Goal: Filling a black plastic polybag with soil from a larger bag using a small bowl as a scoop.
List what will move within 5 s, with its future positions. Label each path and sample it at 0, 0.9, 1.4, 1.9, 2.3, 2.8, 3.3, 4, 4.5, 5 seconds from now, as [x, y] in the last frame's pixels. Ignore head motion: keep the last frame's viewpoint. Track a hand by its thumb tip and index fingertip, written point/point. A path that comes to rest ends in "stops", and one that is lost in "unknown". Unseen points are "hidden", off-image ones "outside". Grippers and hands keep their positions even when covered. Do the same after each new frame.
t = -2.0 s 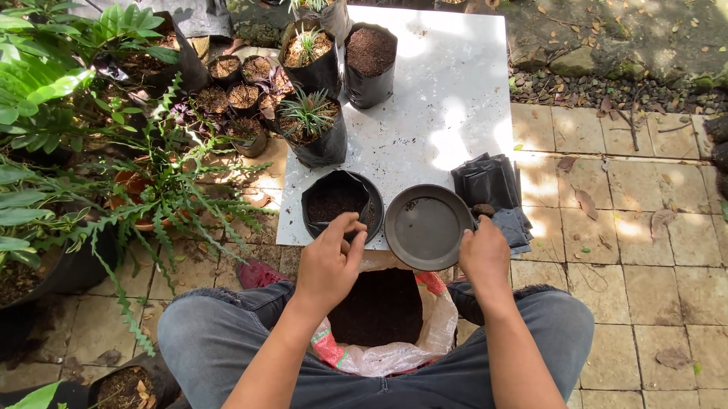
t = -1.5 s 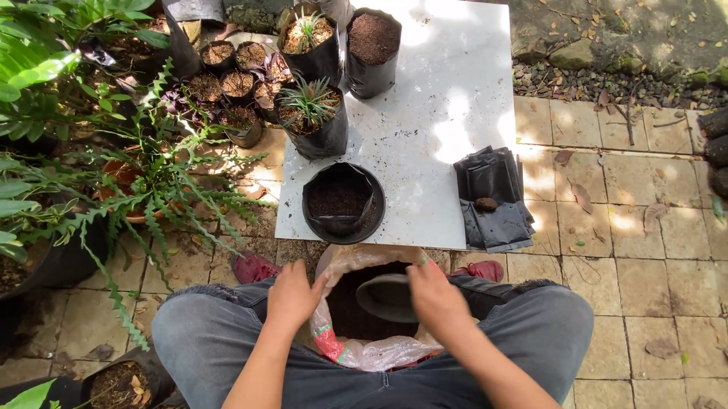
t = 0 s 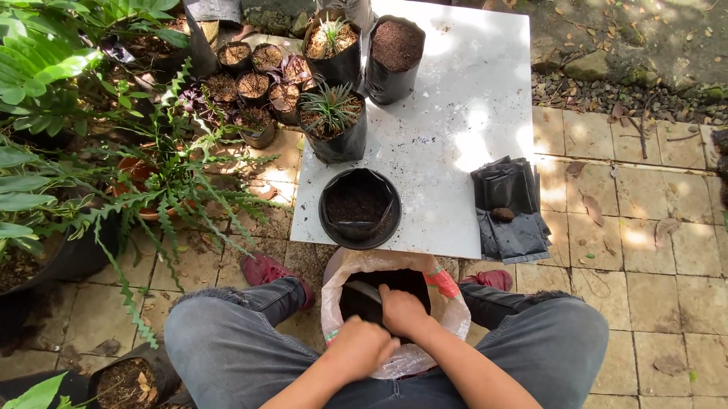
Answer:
small gray bowl: [370, 298] [372, 275] [366, 298] [368, 303] [370, 306] [375, 298] [375, 313] [427, 293] [427, 296] [447, 199]
left hand: [399, 343]/[379, 350] [340, 276]/[338, 282] [342, 274]/[338, 280] [340, 276]/[337, 283] [339, 275]/[337, 283] [339, 275]/[337, 283] [340, 276]/[336, 284] [348, 274]/[337, 276] [344, 269]/[335, 271] [365, 254]/[366, 243]
right hand: [386, 310]/[385, 298] [374, 276]/[375, 269] [380, 299]/[383, 295] [389, 314]/[383, 296] [393, 308]/[385, 295] [392, 300]/[395, 297] [401, 314]/[389, 297] [452, 288]/[447, 273] [451, 293]/[449, 287] [473, 211]/[479, 214]

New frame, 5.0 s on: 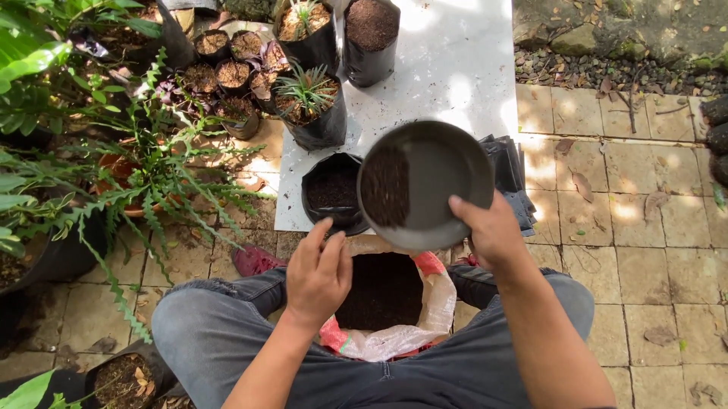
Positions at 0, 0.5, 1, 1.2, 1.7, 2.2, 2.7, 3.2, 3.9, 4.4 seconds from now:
small gray bowl: [425, 185] [383, 151] [369, 148] [362, 145] [357, 158] [342, 165] [333, 161] [325, 157] [406, 194] [430, 200]
black plastic polybag: [333, 190] [333, 190] [333, 190] [332, 204] [334, 205] [337, 205] [338, 201] [335, 198] stops
left hand: [343, 244]/[343, 233] [356, 236]/[361, 217] [310, 195]/[303, 184] [312, 181]/[301, 175] [308, 171]/[308, 176] [305, 170]/[303, 174] [303, 178]/[300, 179] [330, 218]/[334, 210] [314, 242]/[313, 241] [309, 195]/[300, 210]
right hand: [451, 196]/[458, 199] [418, 160]/[416, 148] [406, 150]/[402, 136] [398, 148]/[394, 133] [394, 152]/[388, 141] [385, 165]/[375, 149] [376, 166]/[365, 151] [371, 167]/[364, 156] [444, 212]/[443, 191] [447, 212]/[439, 232]

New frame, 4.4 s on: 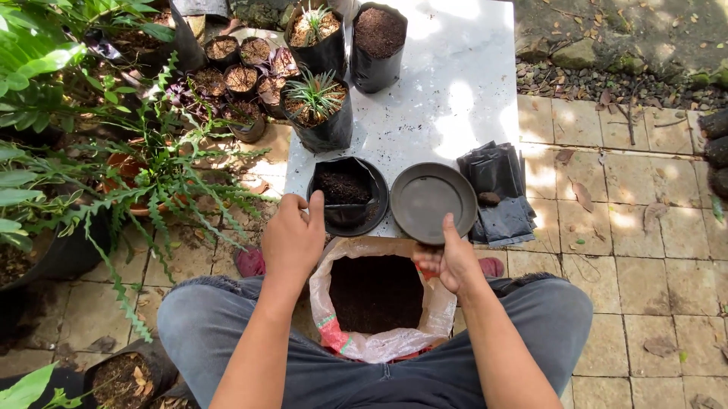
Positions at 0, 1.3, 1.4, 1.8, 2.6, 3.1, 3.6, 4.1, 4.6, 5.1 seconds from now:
left hand: [316, 194]/[306, 209] [312, 208]/[318, 217] [313, 209]/[318, 219] [314, 207]/[318, 219] [314, 210]/[318, 219] [314, 212]/[319, 223] [314, 182]/[306, 189] [316, 201]/[314, 220] [311, 182]/[306, 193] [311, 187]/[304, 199]
right hand: [449, 215]/[440, 235] [329, 238]/[320, 189] [338, 232]/[331, 181] [352, 225]/[339, 196] [338, 219]/[318, 195] [351, 215]/[339, 191] [366, 210]/[360, 209] [366, 174]/[369, 172] [366, 194]/[377, 196] [368, 178]/[375, 184]

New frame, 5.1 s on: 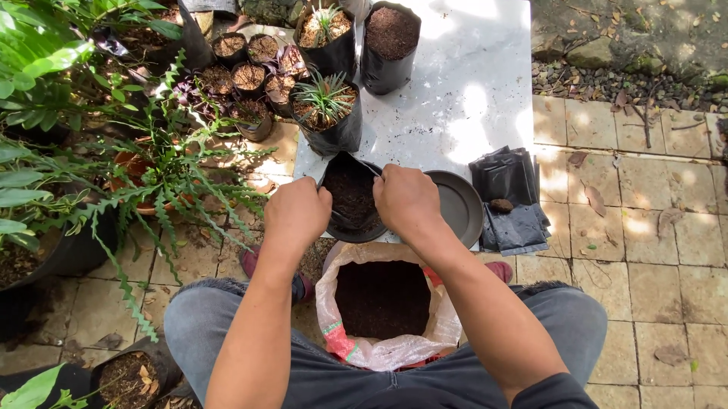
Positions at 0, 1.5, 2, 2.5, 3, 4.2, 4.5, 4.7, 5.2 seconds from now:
small gray bowl: [449, 208] [449, 208] [449, 208] [438, 213] [431, 286] [373, 322] [379, 270] [363, 310] [378, 268]
left hand: [321, 191]/[314, 203] [327, 173]/[320, 184] [345, 178]/[351, 177] [314, 268]/[315, 260] [351, 272]/[330, 269] [336, 265]/[327, 279] stops
right hand: [380, 182]/[387, 188] [382, 198]/[390, 208] [368, 184]/[360, 175] [464, 230]/[498, 212] [475, 284]/[474, 269] [387, 311]/[385, 309] [398, 281]/[393, 276] [379, 309]/[367, 297] [384, 273]/[380, 258]

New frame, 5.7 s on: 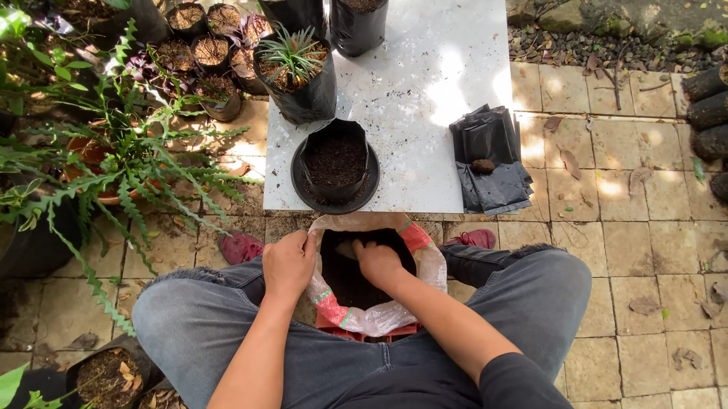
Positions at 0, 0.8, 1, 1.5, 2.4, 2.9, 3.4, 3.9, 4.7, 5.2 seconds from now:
small gray bowl: [353, 250] [374, 243] [350, 257] [357, 238] [356, 260] [370, 244] [359, 260] [365, 286] [379, 262] [387, 264]
left hand: [315, 236]/[306, 252] [407, 339]/[379, 348] [408, 334]/[377, 350] [318, 273]/[304, 267] [309, 277]/[303, 268] [308, 278]/[302, 267] [310, 278]/[303, 269] [314, 278]/[303, 271] [315, 253]/[298, 250] [314, 252]/[299, 252]
right hand: [369, 259]/[359, 242] [380, 263]/[378, 251] [367, 266]/[360, 253] [366, 241]/[365, 241] [377, 263]/[367, 254] [383, 252]/[379, 239] [377, 265]/[368, 254] [385, 272]/[368, 262] [398, 245]/[395, 237] [410, 245]/[403, 236]

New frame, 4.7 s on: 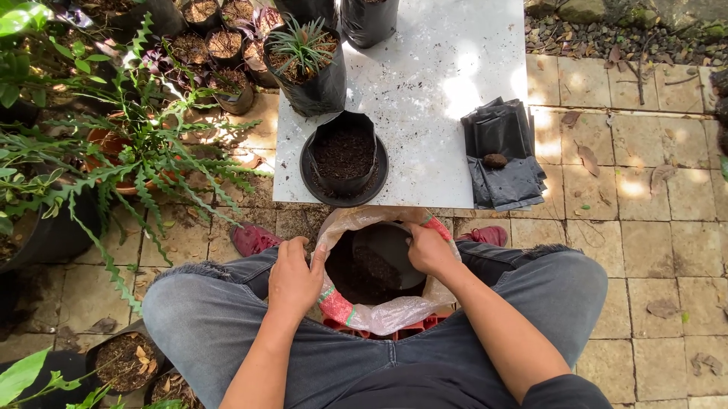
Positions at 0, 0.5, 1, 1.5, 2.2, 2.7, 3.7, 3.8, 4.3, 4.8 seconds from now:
small gray bowl: [387, 257] [394, 258] [406, 258] [416, 249] [410, 259] [431, 206] [384, 108] [384, 106] [373, 108] [364, 104]
left hand: [323, 246]/[306, 243] [321, 244]/[307, 244] [314, 242]/[307, 242] [306, 238]/[304, 236] [297, 218]/[299, 216] [300, 176]/[294, 161] [338, 186]/[308, 151] [338, 187]/[308, 152] [341, 185]/[309, 149] [343, 184]/[348, 178]
right hand: [407, 240]/[404, 232] [418, 240]/[412, 231] [424, 244]/[420, 228] [437, 242]/[437, 228] [435, 249]/[433, 235] [462, 203]/[467, 191] [426, 102]/[425, 84] [427, 99]/[426, 81] [415, 96]/[411, 77] [405, 94]/[406, 77]

